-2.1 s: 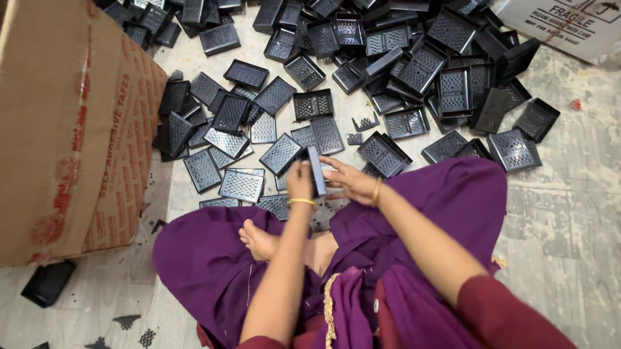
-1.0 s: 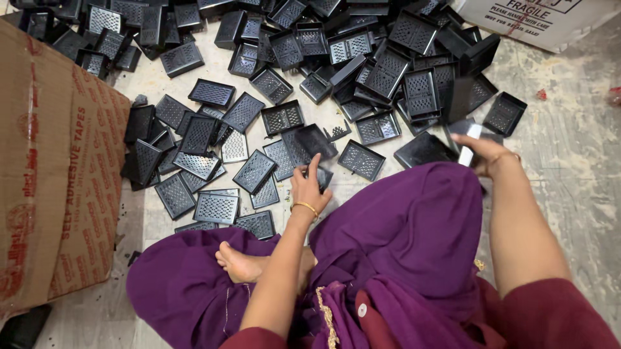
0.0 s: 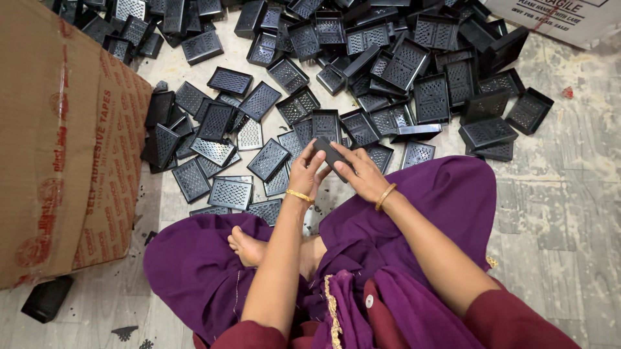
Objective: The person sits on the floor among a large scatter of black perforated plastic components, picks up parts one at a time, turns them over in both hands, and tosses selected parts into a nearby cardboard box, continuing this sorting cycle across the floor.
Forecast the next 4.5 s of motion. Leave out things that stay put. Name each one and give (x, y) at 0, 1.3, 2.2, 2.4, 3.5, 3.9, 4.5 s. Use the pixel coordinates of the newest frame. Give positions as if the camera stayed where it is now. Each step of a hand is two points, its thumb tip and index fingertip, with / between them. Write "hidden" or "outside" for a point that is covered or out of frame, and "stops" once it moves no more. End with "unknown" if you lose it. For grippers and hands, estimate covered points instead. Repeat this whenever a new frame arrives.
black perforated plastic tray: (378, 157) (359, 152) (329, 156) (310, 159) (307, 171) hidden hidden
black perforated plastic lid: (269, 160) (269, 160) (314, 184) (306, 177) (304, 177) hidden hidden
black perforated plastic tray: (325, 126) (325, 126) (325, 126) (325, 126) (325, 126) (325, 126) (328, 153)
left hand: (322, 153)/(320, 140) (38, 154)/(24, 133) (309, 178)/(306, 159) (300, 173)/(299, 157) (298, 171)/(305, 170) outside (243, 183)/(216, 169)
right hand: (338, 165)/(336, 143) (351, 160)/(361, 135) (335, 158)/(352, 139) (321, 161)/(333, 152) (318, 189)/(318, 167) (333, 168)/(337, 147) (335, 177)/(338, 170)

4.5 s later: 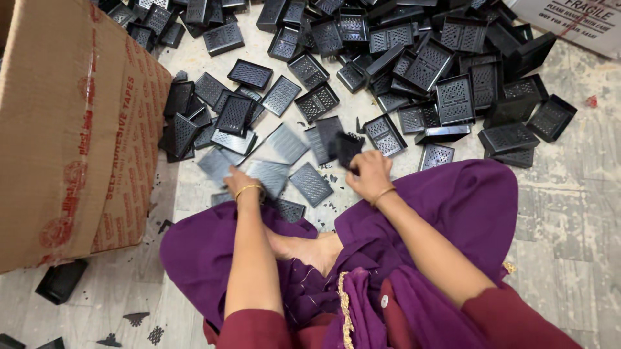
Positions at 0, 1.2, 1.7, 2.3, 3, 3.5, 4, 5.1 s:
black perforated plastic tray: (346, 150) (334, 170) (335, 168) (335, 165) (325, 173) (326, 172) hidden hidden
black perforated plastic lid: (217, 167) (323, 178) (325, 176) (323, 172) (321, 179) (321, 179) hidden hidden
black perforated plastic tray: (384, 135) (384, 135) (384, 135) (384, 135) (384, 135) (384, 135) (380, 136) (365, 152)
left hand: (258, 176)/(232, 162) (319, 173)/(324, 159) (322, 172)/(327, 157) (325, 172)/(324, 159) (315, 166)/(317, 166) (314, 167)/(314, 157) outside/(16, 120) (312, 168)/(298, 154)
right hand: (351, 175)/(355, 168) (335, 191)/(347, 159) (337, 186)/(343, 156) (338, 184)/(342, 154) (333, 193)/(339, 175) (337, 190)/(341, 171) (368, 147)/(377, 128) (358, 170)/(372, 139)

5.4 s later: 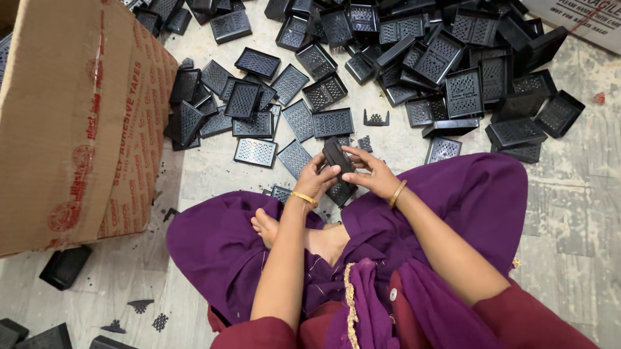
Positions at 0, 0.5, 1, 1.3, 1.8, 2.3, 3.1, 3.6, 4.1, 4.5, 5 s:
black perforated plastic lid: (294, 158) (294, 158) (294, 158) (294, 158) (294, 158) (294, 158) (306, 165) (287, 161) (328, 169) (320, 164) (326, 165)
small broken black plastic fragment: (365, 143) (365, 143) (365, 143) (365, 143) (365, 143) (361, 153) (550, 301) hidden hidden hidden hidden
left hand: (337, 168)/(335, 152) (335, 165)/(331, 151) (333, 164)/(324, 147) (331, 162)/(325, 147) (312, 158)/(311, 148) (155, 144)/(159, 140) (300, 171)/(302, 163) (274, 149)/(285, 135) (320, 159)/(326, 153) (308, 155)/(313, 149) (318, 159)/(306, 144)
right hand: (347, 180)/(345, 149) (346, 181)/(345, 152) (346, 186)/(342, 155) (344, 186)/(346, 162) (354, 171)/(348, 163) (361, 161)/(359, 149) (538, 205)/(551, 197) (448, 112)/(457, 100) (421, 123)/(426, 111) (447, 136)/(446, 124) (407, 141)/(437, 100)

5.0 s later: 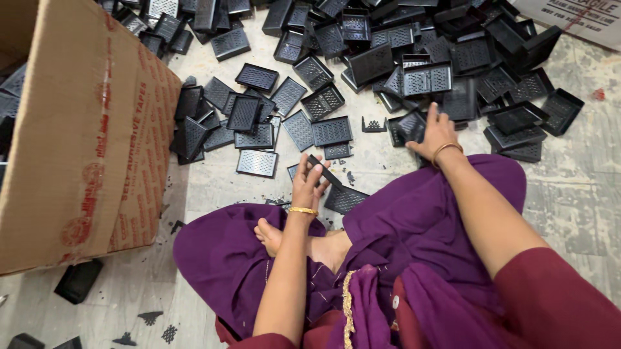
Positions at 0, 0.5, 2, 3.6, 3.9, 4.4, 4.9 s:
black perforated plastic lid: (325, 173) (320, 170) (336, 182) hidden hidden hidden hidden
black perforated plastic tray: (459, 99) (443, 106) (346, 172) hidden hidden hidden hidden
black perforated plastic tray: hidden hidden (412, 133) (410, 126) (388, 136) (346, 165) (337, 159)
black perforated plastic lid: (303, 177) (303, 177) (303, 177) (303, 177) (309, 179) (332, 167) (331, 167)
left hand: (318, 167)/(306, 153) (322, 169)/(312, 152) (330, 169)/(320, 151) (259, 145)/(260, 148) (297, 172)/(291, 172) (328, 174)/(326, 150) (332, 165)/(333, 154)
right hand: (406, 146)/(433, 104) (419, 128)/(460, 100) (353, 196)/(338, 156) (399, 154)/(391, 130) (402, 143)/(403, 126) (348, 189)/(358, 167) (346, 176)/(342, 151)

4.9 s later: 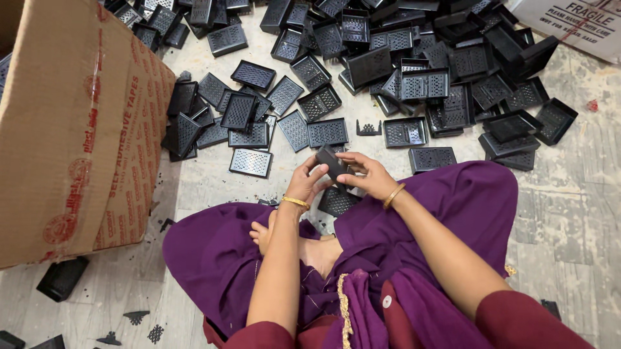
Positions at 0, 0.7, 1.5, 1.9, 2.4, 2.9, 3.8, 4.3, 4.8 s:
black perforated plastic lid: (338, 202) (338, 202) (338, 202) (321, 169) (298, 157) (334, 168) (337, 177) (342, 167) (135, 89)
black perforated plastic tray: (432, 159) (432, 159) (422, 160) (383, 163) (384, 162) (344, 167) (342, 172) (345, 163) (136, 82)
left hand: (326, 167)/(328, 156) (311, 161)/(316, 153) (268, 159)/(273, 146) (310, 167)/(307, 158) (278, 160)/(283, 136) (335, 174)/(330, 151) (330, 168)/(327, 152) (320, 163)/(321, 157) (133, 123)/(136, 119)
right hand: (341, 179)/(337, 154) (343, 187)/(342, 165) (408, 163)/(437, 119) (390, 168)/(387, 140) (390, 181)/(383, 149) (346, 180)/(349, 150) (345, 189)/(342, 166) (350, 183)/(350, 171) (377, 158)/(380, 145)

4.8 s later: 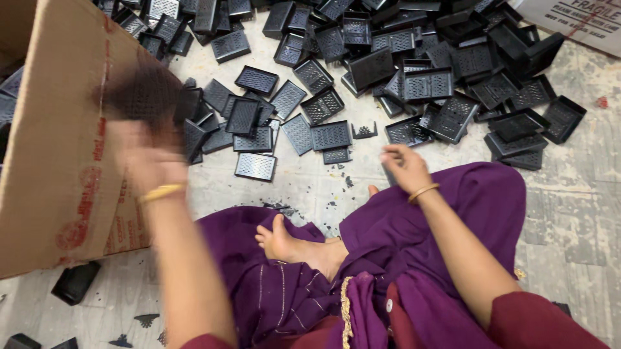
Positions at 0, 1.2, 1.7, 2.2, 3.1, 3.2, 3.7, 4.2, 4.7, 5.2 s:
black perforated plastic tray: (392, 170) (386, 158) (393, 155) (363, 160) (347, 171) (345, 170) (343, 172) hidden hidden hidden
black perforated plastic lid: hidden hidden (267, 147) (338, 172) (339, 173) (338, 173) (338, 177) hidden hidden hidden
black perforated plastic tray: hidden hidden (430, 131) (430, 131) (430, 131) (430, 131) (430, 131) (418, 135) (412, 133) (413, 124)
black perforated plastic lid: hidden hidden (287, 163) (287, 163) (287, 163) (287, 163) (287, 163) (287, 163) (320, 166) (342, 186)
left hand: (140, 132)/(142, 128) (224, 127)/(205, 118) (277, 159)/(268, 152) (332, 173)/(324, 146) (338, 176)/(332, 153) (333, 173)/(327, 151) (324, 167)/(327, 155) (8, 181)/(40, 137) (311, 169)/(306, 146) (339, 186)/(328, 158)
right hand: (381, 160)/(384, 147) (383, 178)/(380, 151) (384, 156)/(397, 137) (368, 159)/(368, 131) (348, 183)/(345, 154) (347, 189)/(344, 157) (348, 186)/(347, 164) (415, 148)/(414, 112) (400, 151)/(420, 113) (420, 130)/(422, 133)

